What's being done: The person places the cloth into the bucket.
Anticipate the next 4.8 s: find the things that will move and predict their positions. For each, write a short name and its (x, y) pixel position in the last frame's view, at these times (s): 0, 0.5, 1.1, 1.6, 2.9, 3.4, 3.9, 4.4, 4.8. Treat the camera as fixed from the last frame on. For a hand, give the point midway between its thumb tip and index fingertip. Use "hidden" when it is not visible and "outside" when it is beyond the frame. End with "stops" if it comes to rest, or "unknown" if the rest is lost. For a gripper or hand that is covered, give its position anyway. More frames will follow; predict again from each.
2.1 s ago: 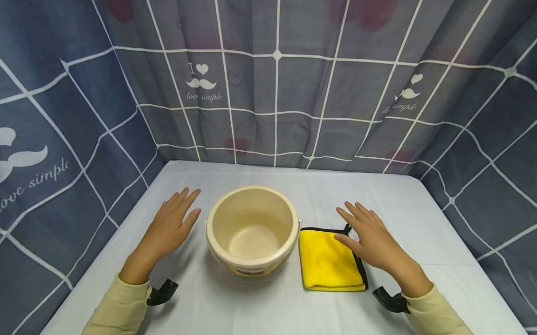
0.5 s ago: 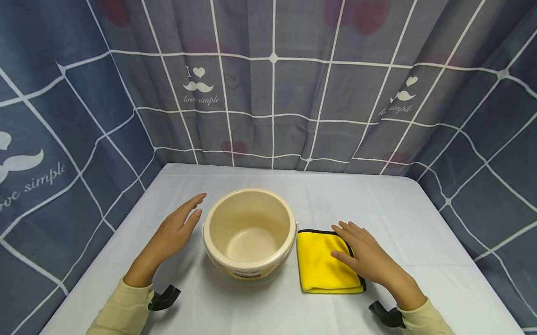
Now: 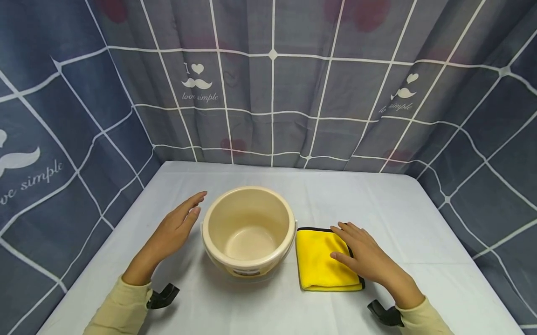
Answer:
yellow cloth with black trim: (329, 260) (329, 260) (329, 260) (329, 260) (329, 260) (329, 260) (328, 257) (328, 245) (327, 239)
left hand: (198, 201) (201, 203) (206, 204) (208, 207) stops
right hand: (331, 244) (329, 246) (329, 252) (330, 261) (330, 261) (331, 262) (332, 256) (334, 245) (335, 240)

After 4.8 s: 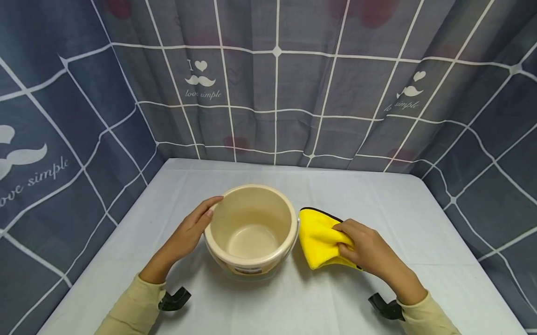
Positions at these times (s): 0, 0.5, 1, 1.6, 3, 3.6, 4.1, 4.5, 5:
yellow cloth with black trim: (329, 239) (328, 235) (328, 232) (328, 230) (331, 222) (331, 219) stops
right hand: (338, 239) (339, 235) (340, 233) (341, 231) (346, 225) (346, 222) stops

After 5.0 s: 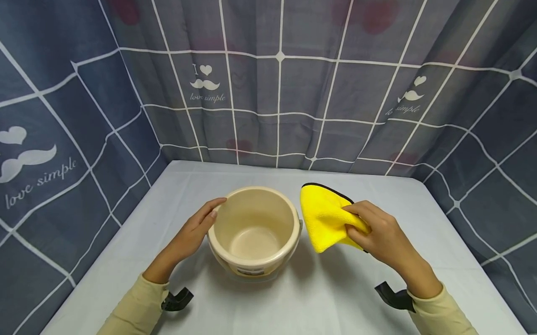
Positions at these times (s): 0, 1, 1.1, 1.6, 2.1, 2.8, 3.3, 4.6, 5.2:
yellow cloth with black trim: (331, 217) (327, 215) (326, 214) (321, 213) (313, 212) (307, 211) (302, 212) (293, 215) (288, 216)
right hand: (347, 222) (343, 218) (342, 218) (339, 217) (331, 215) (325, 214) (321, 214) (312, 212) (305, 211)

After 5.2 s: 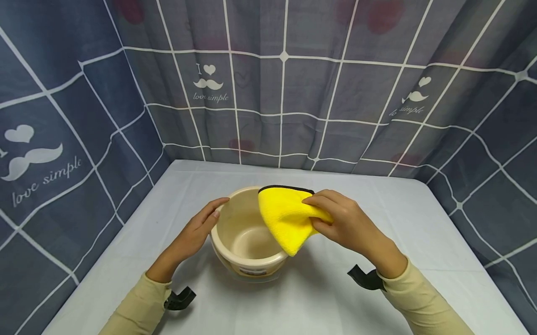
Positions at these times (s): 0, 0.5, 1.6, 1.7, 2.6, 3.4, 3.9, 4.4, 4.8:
yellow cloth with black trim: (291, 217) (285, 218) (275, 218) (274, 218) (266, 224) (266, 230) stops
right hand: (308, 212) (301, 210) (285, 209) (284, 209) (266, 221) (262, 229) (264, 233) (267, 230) (270, 229)

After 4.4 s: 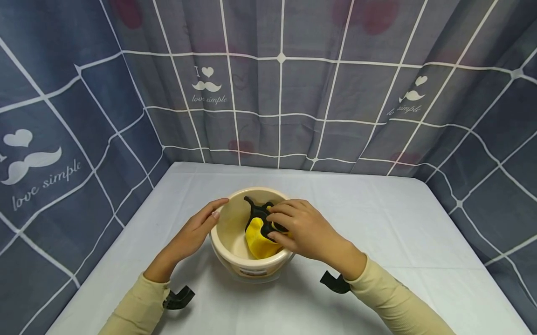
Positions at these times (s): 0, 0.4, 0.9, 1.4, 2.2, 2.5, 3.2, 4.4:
right hand: (266, 230) (268, 229) (270, 227) (272, 227) (278, 224) (282, 222) (290, 219) (298, 216)

